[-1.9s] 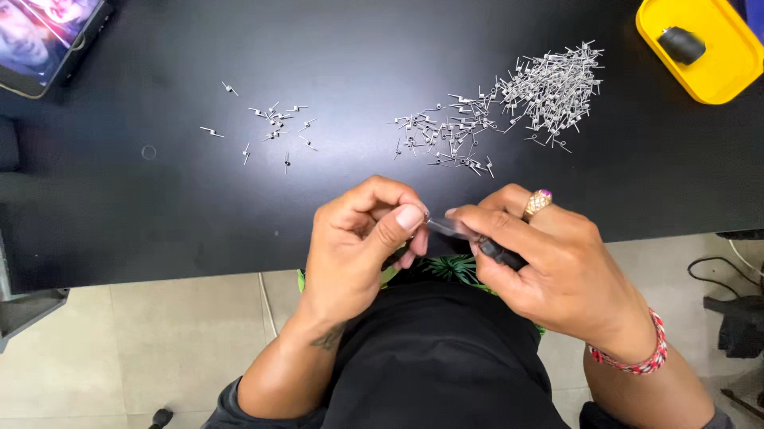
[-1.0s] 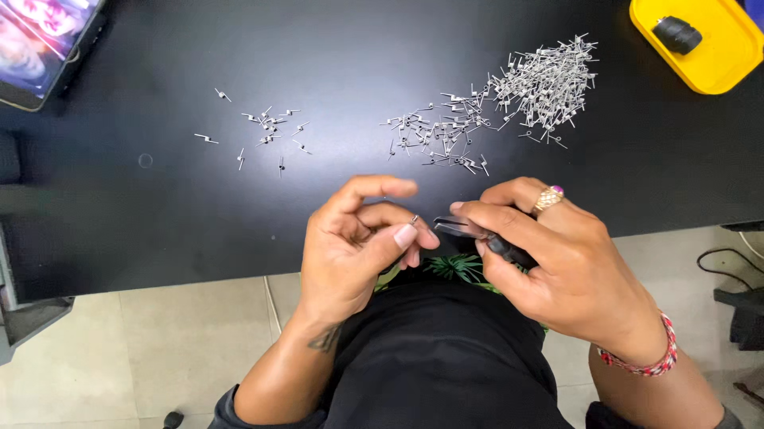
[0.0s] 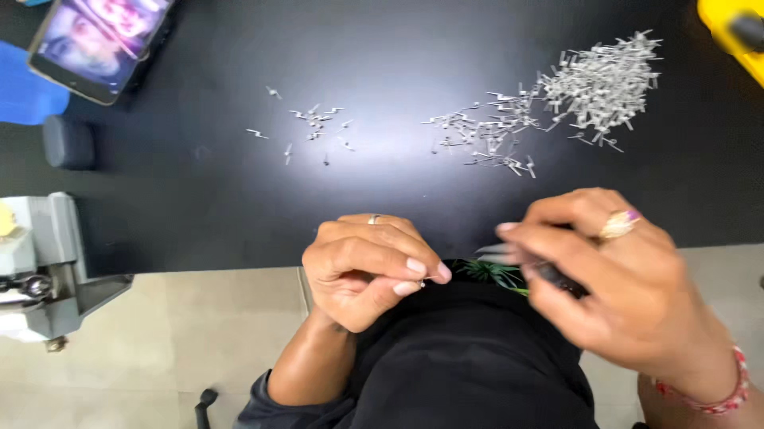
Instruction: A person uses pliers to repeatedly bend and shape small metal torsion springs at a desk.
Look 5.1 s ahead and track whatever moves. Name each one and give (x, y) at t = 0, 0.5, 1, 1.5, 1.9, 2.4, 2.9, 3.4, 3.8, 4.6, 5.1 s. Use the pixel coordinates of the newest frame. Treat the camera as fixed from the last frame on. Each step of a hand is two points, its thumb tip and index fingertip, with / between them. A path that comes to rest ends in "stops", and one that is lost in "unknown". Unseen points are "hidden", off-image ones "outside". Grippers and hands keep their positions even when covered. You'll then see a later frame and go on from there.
black-handled pliers: (535, 263) (563, 173) (581, 185) (567, 226) (578, 224) (531, 226) (531, 234) (520, 250) (527, 251) (567, 202) (532, 178)
yellow-handled pin tool: (333, 212) (287, 196) (456, 231) (463, 240) (448, 238) (441, 243) (437, 219) (429, 248) (433, 243) hidden hidden
small metal torsion spring: (423, 282) (331, 147) stops
small metal torsion spring: hidden hidden hidden (506, 227) (490, 216) (464, 201) (464, 202) (455, 223) (457, 223) (373, 193) (334, 106)
left hand: (413, 274)/(419, 271) (263, 156)/(277, 163) (477, 232)/(482, 215) (494, 235)/(499, 228) (478, 223)/(486, 215) (455, 210)/(460, 208) (463, 218)/(465, 196) (445, 214)/(447, 223) (456, 240)/(451, 233) (367, 201)/(367, 193) (357, 197)/(357, 159)
right hand: (526, 253)/(509, 231) (568, 170)/(556, 159) (532, 187)/(555, 175) (518, 223)/(535, 211) (533, 223)/(541, 207) (524, 221)/(502, 198) (524, 227)/(505, 209) (517, 250)/(488, 227) (522, 247)/(495, 228) (552, 207)/(552, 190) (541, 180)/(525, 168)

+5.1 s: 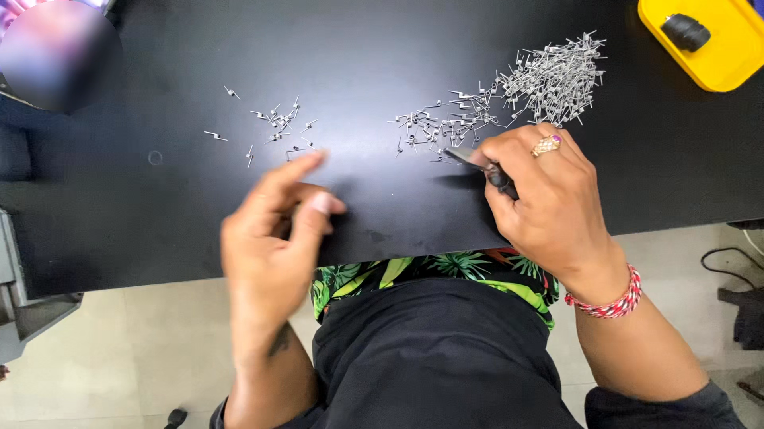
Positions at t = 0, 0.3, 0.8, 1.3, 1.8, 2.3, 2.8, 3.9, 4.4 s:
black-handled pliers: (494, 173) (553, 178) (537, 210) (497, 220) (492, 221) (487, 231) (493, 236) (486, 247) (502, 268)
yellow-handled pin tool: hidden (417, 230) (430, 226) (403, 235) (409, 214) (389, 219) (386, 246) hidden hidden
small metal torsion spring: hidden (486, 183) (474, 204) (426, 193) (430, 197) (427, 202) (429, 208) (424, 233) (383, 309)
left hand: (323, 197)/(321, 158) (442, 223)/(444, 182) (459, 218)/(448, 179) (416, 202)/(420, 198) (429, 213)/(442, 194) (419, 204)/(411, 198) (423, 224)/(419, 220) (415, 235)/(419, 230) (374, 302)/(365, 285)
right hand: (502, 174)/(487, 163) (507, 173)/(529, 171) (491, 204)/(514, 195) (492, 213)/(470, 190) (490, 214)/(469, 196) (489, 225)/(466, 208) (493, 232)/(463, 213) (485, 231)/(457, 215) (494, 253)/(472, 241)

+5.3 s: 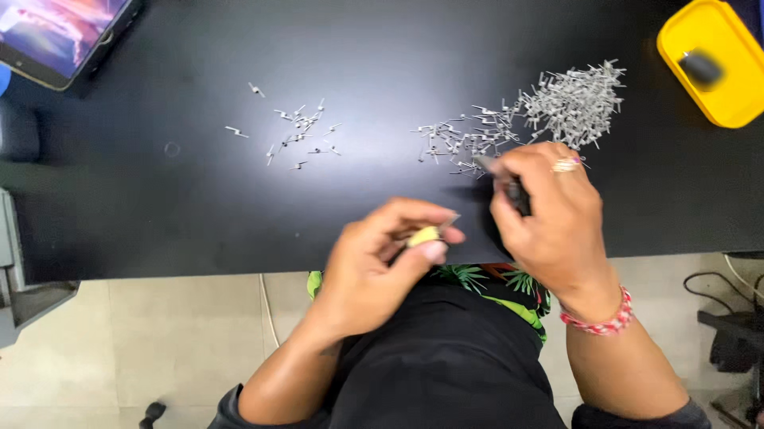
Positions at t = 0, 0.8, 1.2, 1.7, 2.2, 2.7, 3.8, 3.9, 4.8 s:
black-handled pliers: (510, 186) (524, 241) (508, 239) (507, 241) (505, 241) (498, 258) (516, 248) (510, 252) (549, 204)
small metal torsion spring: hidden (443, 202) (445, 211) (444, 208) (444, 210) (436, 230) (440, 231) (445, 236) (308, 183)
left hand: (439, 246)/(449, 219) (437, 212)/(439, 208) (439, 220)/(440, 217) (443, 218)/(445, 202) (448, 227)/(445, 207) (433, 217)/(435, 230) (442, 237)/(438, 233) (441, 242)/(438, 234) (278, 183)/(271, 165)
right hand: (505, 180)/(496, 170) (508, 239)/(497, 213) (501, 233)/(486, 209) (504, 245)/(490, 219) (499, 241)/(482, 215) (495, 259)/(467, 236) (512, 241)/(491, 218) (502, 246)/(485, 221) (542, 199)/(539, 193)

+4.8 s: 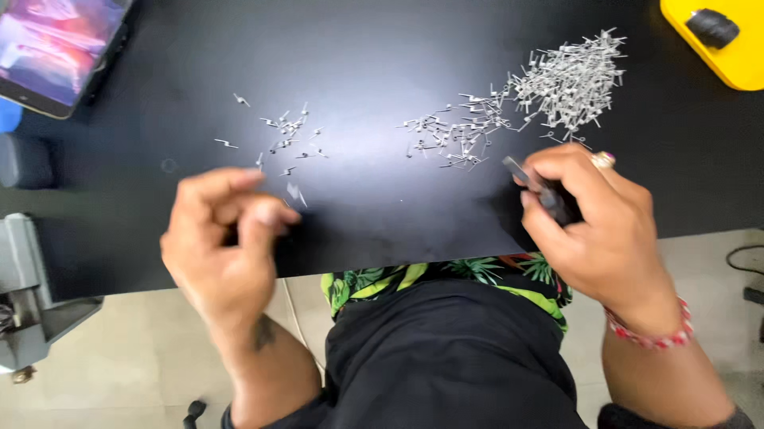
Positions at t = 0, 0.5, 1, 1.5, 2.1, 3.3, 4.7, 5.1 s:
black-handled pliers: (544, 194) (481, 185) (541, 222) (513, 239) (497, 229) (500, 246) (497, 283) (474, 312)
yellow-handled pin tool: hidden (352, 220) (430, 245) (412, 249) (413, 251) hidden hidden hidden
small metal torsion spring: (295, 192) (321, 152) stops
small metal torsion spring: hidden hidden (473, 230) (430, 204) (433, 207) (438, 217) (420, 304) (400, 334)
left hand: (260, 197)/(251, 180) (366, 221)/(367, 200) (458, 237)/(464, 232) (423, 215)/(425, 211) (425, 217)/(424, 214) (428, 237)/(427, 226) (411, 296)/(414, 294) (382, 334)/(392, 327)
right hand: (537, 189)/(532, 184) (489, 170)/(466, 174) (488, 228)/(508, 218) (502, 235)/(482, 211) (497, 223)/(471, 200) (503, 246)/(470, 221) (490, 275)/(465, 256) (472, 284)/(444, 279)

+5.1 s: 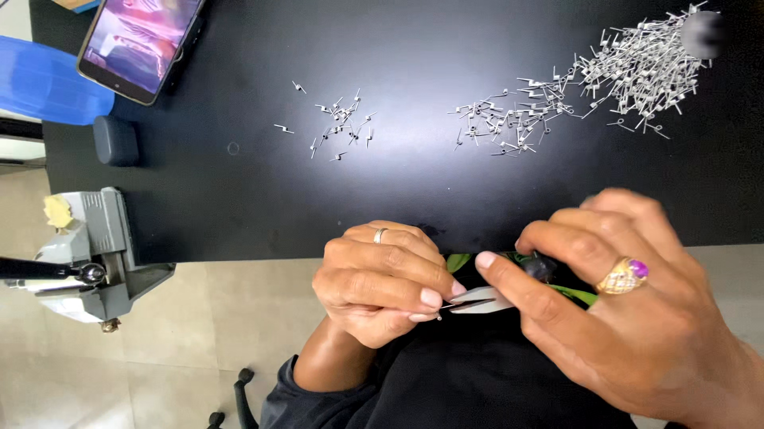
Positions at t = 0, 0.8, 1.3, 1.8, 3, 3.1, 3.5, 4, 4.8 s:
black-handled pliers: (519, 298) (548, 173) (617, 187) (599, 193) (641, 210) (648, 208) (646, 224) (616, 244) (559, 215)
yellow-handled pin tool: hidden (310, 175) (312, 206) (265, 239) (483, 238) (494, 245) (502, 233) (504, 231) (460, 228)
small metal torsion spring: (442, 310) (314, 144) (313, 198) (285, 151) stops
small metal torsion spring: hidden hidden hidden hidden (549, 220) (549, 224) (547, 215) (540, 217) (482, 182)
loose bunch of metal springs: (536, 106) (533, 131) (537, 158) stops
left hand: (423, 309)/(434, 303) (308, 154)/(311, 154) (311, 201)/(315, 191) (277, 215)/(287, 207) (513, 237)/(518, 221) (527, 238)/(533, 226) (533, 226)/(534, 209) (532, 224)/(533, 201) (472, 191)/(473, 186)
right hand: (518, 270)/(489, 262) (552, 178)/(542, 166) (607, 175)/(601, 172) (600, 178)/(586, 183) (570, 218)/(609, 206) (573, 220)/(616, 207) (573, 218)/(618, 212) (556, 218)/(588, 220) (548, 211)/(524, 179)

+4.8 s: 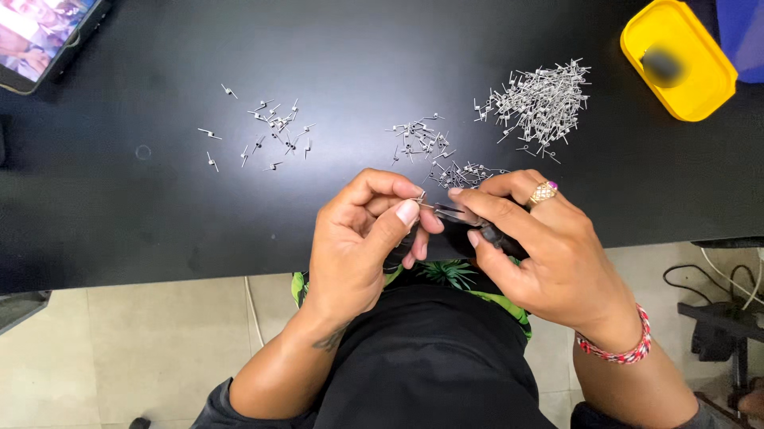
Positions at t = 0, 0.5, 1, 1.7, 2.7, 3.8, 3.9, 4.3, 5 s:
black-handled pliers: (486, 229) (479, 229) (481, 239) (490, 241) (474, 271) (549, 195) (526, 191) (556, 199) (492, 241)
yellow-handled pin tool: (401, 242) (403, 243) (394, 228) (393, 253) hidden (248, 196) (251, 195) (406, 244) (391, 249)
small metal torsion spring: (420, 199) (423, 202) (420, 211) (412, 216) (415, 271) (274, 168) stops
small metal torsion spring: hidden hidden hidden hidden hidden hidden hidden (490, 206) (413, 209)
left hand: (413, 207)/(413, 202) (414, 208)/(417, 204) (422, 227)/(414, 210) (408, 223)/(409, 222) (410, 266)/(406, 264) (244, 157)/(237, 162) (244, 159)/(243, 165) (429, 237)/(435, 225) (405, 213)/(410, 212)
right hand: (476, 226)/(457, 196) (473, 227)/(449, 200) (475, 236)/(453, 212) (485, 239)/(459, 212) (475, 260)/(447, 246) (539, 188)/(534, 178) (528, 184)/(514, 178) (495, 207)/(531, 192) (467, 245)/(460, 212)

